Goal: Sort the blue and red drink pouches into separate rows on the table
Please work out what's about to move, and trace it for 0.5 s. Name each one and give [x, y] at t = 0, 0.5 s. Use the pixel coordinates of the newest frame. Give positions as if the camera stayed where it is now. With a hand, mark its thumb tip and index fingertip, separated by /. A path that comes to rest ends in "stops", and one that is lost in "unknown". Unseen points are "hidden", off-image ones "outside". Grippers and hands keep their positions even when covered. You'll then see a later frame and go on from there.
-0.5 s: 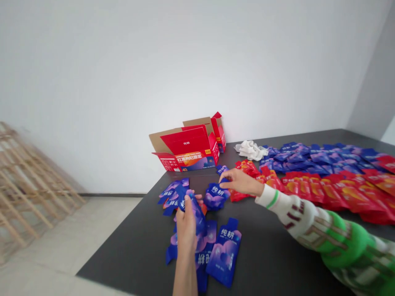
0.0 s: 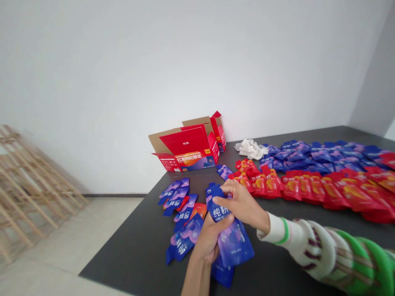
blue drink pouch: [217, 224] [217, 204]
left hand: [230, 210]/[226, 200] [237, 209]/[233, 205]

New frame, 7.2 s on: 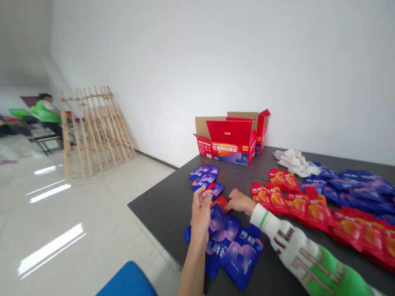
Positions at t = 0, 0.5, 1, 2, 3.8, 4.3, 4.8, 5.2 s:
red drink pouch: [220, 204] [232, 187] [221, 205] [272, 233] hidden hidden hidden hidden
blue drink pouch: [215, 190] [215, 190] [215, 190] [215, 190] [215, 190] [205, 198] [214, 198] [199, 197]
left hand: [210, 193]/[207, 189] [215, 193]/[211, 190] [228, 197]/[231, 198] [261, 217]/[261, 233] [198, 195]/[196, 190] [195, 192]/[193, 189] [195, 192]/[195, 190] [202, 193]/[208, 192]
right hand: [223, 212]/[228, 205] [242, 187]/[250, 191] [233, 245]/[238, 256] [268, 207]/[268, 221] unknown

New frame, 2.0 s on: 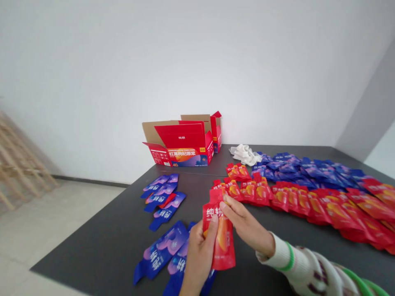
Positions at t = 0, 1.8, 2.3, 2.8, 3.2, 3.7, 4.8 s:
blue drink pouch: [168, 210] [168, 210] [163, 215] [176, 211] [156, 219] [129, 237] [134, 237]
blue drink pouch: [160, 197] [160, 197] [160, 197] [160, 197] [160, 197] [154, 201] [195, 188]
red drink pouch: [167, 201] [167, 201] [167, 201] [167, 201] hidden hidden [159, 203]
left hand: [216, 216]/[220, 231] [151, 217]/[149, 211] [146, 213]/[145, 210] [146, 213]/[148, 211] [153, 214]/[164, 209] [135, 226]/[135, 223] [133, 227]/[136, 226]

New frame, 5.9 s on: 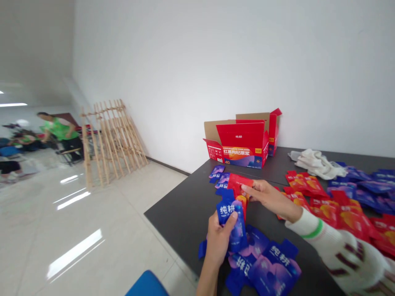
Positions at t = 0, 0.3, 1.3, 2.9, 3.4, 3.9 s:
blue drink pouch: [232, 222] [234, 225] [234, 224] [249, 231] [230, 237] [231, 236]
red drink pouch: [239, 194] [240, 200] [243, 207] hidden hidden hidden
blue drink pouch: [276, 270] [276, 270] [276, 270] [276, 270] [280, 279] [287, 289]
left hand: [236, 213]/[236, 213] [238, 216]/[237, 216] [236, 211]/[234, 206] [250, 214]/[246, 218] [228, 217]/[226, 224] [226, 215]/[226, 221]
right hand: [241, 187]/[240, 196] [241, 188]/[242, 200] [237, 204]/[231, 197] [316, 227]/[314, 233] [268, 266]/[269, 246] [255, 263]/[259, 241]

